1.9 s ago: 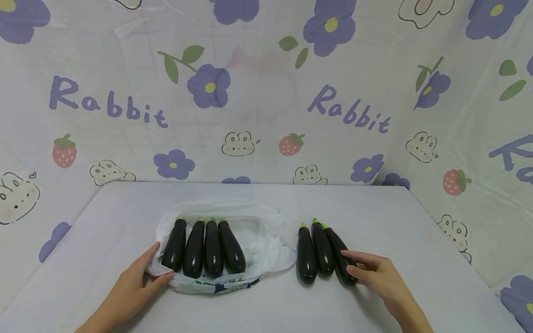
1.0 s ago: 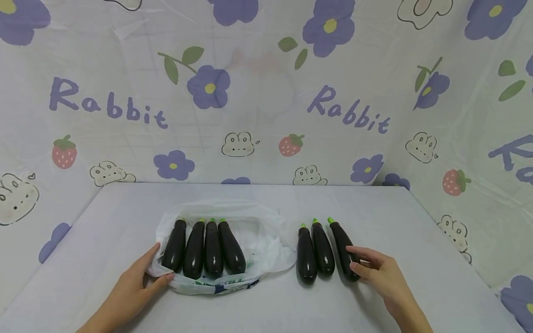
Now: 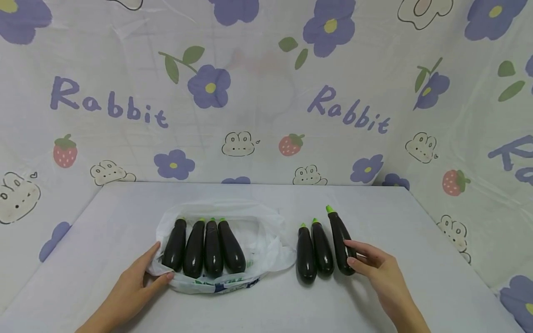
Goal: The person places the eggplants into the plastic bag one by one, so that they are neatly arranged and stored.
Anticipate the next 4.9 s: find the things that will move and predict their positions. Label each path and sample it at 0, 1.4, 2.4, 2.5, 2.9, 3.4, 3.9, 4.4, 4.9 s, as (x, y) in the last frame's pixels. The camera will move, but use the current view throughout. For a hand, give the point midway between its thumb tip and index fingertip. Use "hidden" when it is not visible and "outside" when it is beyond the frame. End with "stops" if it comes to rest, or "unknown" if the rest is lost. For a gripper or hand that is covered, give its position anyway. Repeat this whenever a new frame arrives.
dark purple eggplant: (341, 241) (322, 244) (285, 245) (278, 248) (260, 244) (249, 243) stops
right hand: (343, 241) (329, 245) (297, 245) (290, 246) (273, 240) (259, 235) (254, 238) (279, 242) (341, 243)

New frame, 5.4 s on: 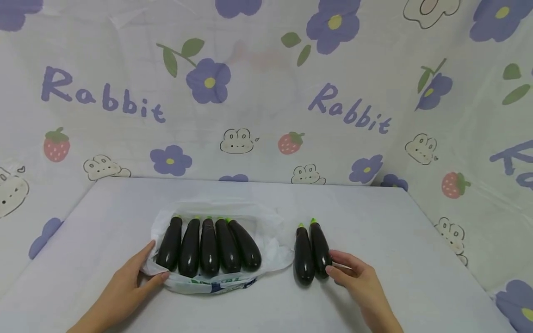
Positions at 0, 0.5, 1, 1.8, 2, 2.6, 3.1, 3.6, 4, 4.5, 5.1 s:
dark purple eggplant: (320, 250) (320, 251) (320, 250) (318, 250) (318, 250) (322, 246) (320, 243) (316, 241) (318, 241) (318, 240) (309, 239)
right hand: (326, 250) (321, 249) (320, 250) (320, 249) (321, 250) (326, 246) (324, 244) (322, 243) (324, 243) (324, 243) (318, 241)

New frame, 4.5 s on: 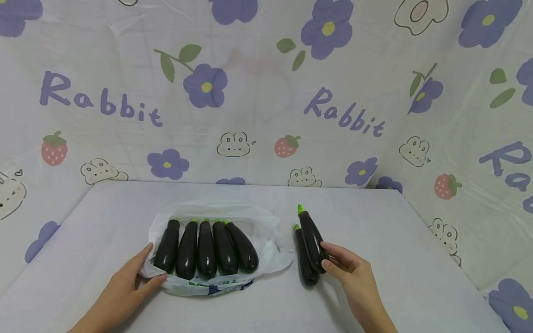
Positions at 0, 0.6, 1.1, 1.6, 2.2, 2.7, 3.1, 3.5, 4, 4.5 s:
dark purple eggplant: (313, 240) (305, 239) (273, 250) (260, 239) stops
right hand: (321, 244) (315, 242) (288, 245) (271, 233) (265, 231) (288, 233) (317, 239) (319, 244) (313, 247) (310, 250)

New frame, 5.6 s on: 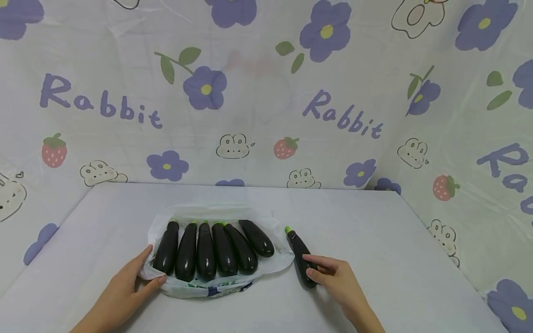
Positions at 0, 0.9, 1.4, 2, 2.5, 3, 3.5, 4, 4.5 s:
dark purple eggplant: (301, 257) (302, 258) (301, 258) (302, 258) (294, 250) (282, 248) (253, 250) (230, 247) (219, 245)
right hand: (306, 255) (304, 256) (304, 257) (305, 257) (300, 249) (289, 248) (264, 248) (243, 243) (226, 237)

